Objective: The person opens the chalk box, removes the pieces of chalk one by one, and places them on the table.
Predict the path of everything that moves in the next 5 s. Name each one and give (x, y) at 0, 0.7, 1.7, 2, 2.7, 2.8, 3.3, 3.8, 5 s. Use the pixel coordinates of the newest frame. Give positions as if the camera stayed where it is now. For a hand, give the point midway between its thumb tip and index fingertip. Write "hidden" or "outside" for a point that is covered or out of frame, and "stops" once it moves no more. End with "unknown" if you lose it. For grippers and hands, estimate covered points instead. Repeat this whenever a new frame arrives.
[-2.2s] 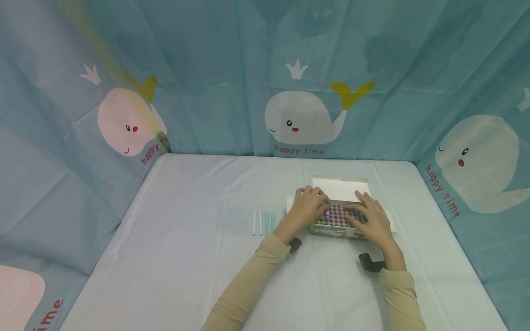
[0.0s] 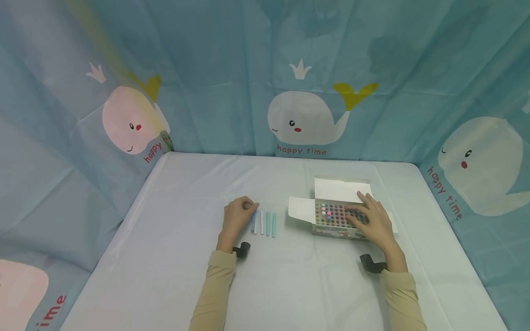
bright pink chalk: (329, 212) (329, 212) (329, 212) (329, 212) (329, 212) (329, 212) (330, 210) (324, 206) (262, 211)
left hand: (251, 206) (245, 211) (281, 196) (302, 203) (325, 214) (325, 214) (327, 209) (322, 200) (257, 199)

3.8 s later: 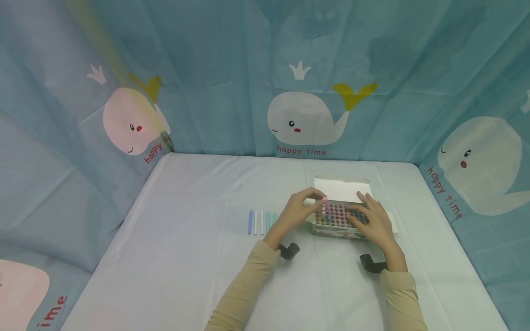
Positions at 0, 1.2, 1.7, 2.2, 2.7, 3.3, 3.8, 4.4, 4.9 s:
bright pink chalk: (324, 206) (262, 212) (248, 220) stops
left hand: (321, 200) (257, 199) (244, 208) (241, 211) (244, 206) (276, 200) (308, 209) (326, 219) (326, 217)

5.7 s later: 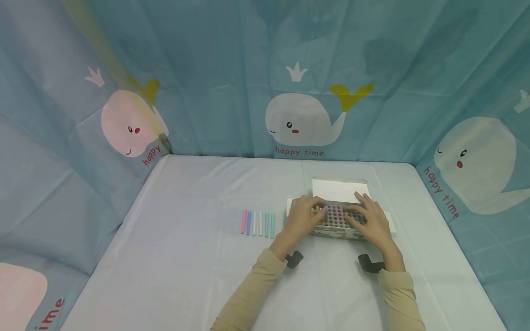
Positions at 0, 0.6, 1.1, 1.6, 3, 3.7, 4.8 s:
dark blue chalk: (325, 211) (306, 209) (271, 209) (250, 214) (238, 221) hidden (237, 222)
left hand: (323, 208) (301, 199) (268, 197) (248, 201) (235, 208) (265, 200) (316, 206)

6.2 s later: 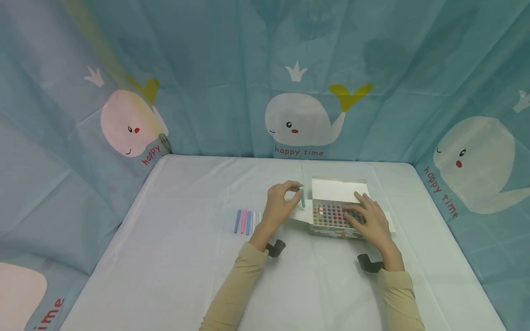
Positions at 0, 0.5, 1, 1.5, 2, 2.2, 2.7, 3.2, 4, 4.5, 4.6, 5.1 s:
mint green chalk: (302, 197) (263, 201) (245, 213) (234, 220) stops
left hand: (297, 190) (260, 190) (242, 201) (229, 208) (227, 211) (227, 210) (243, 204) (277, 204) (311, 208) (317, 211) stops

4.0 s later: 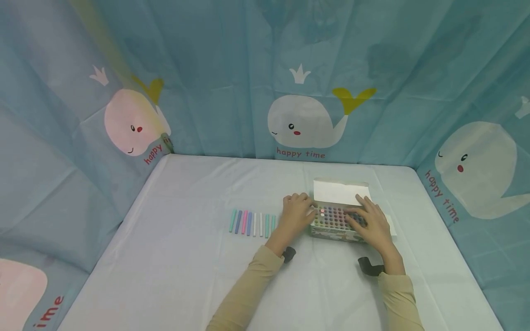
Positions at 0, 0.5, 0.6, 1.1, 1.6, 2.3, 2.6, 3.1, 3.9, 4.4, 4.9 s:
salmon pink chalk: (322, 213) (322, 213) (322, 213) (324, 211) (323, 206) (289, 202) (265, 203) (243, 211) (228, 219) stops
left hand: (312, 209) (319, 212) (318, 212) (320, 209) (321, 203) (284, 193) (262, 192) (239, 200) (222, 211) (222, 209) (239, 204)

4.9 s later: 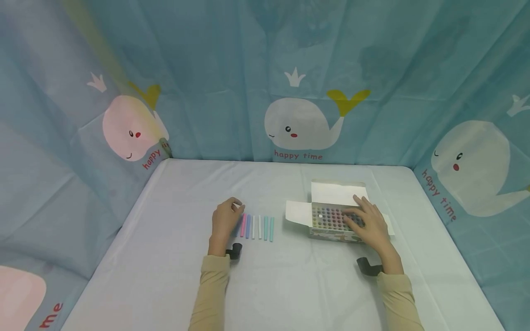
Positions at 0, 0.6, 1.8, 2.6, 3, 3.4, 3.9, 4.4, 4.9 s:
white chalk: (320, 216) (320, 216) (320, 216) (317, 209) (302, 206) (278, 204) (258, 205) (233, 213) (220, 220)
left hand: (237, 206) (267, 202) (317, 218) (313, 205) (297, 197) (275, 194) (253, 195) (231, 203) (216, 209)

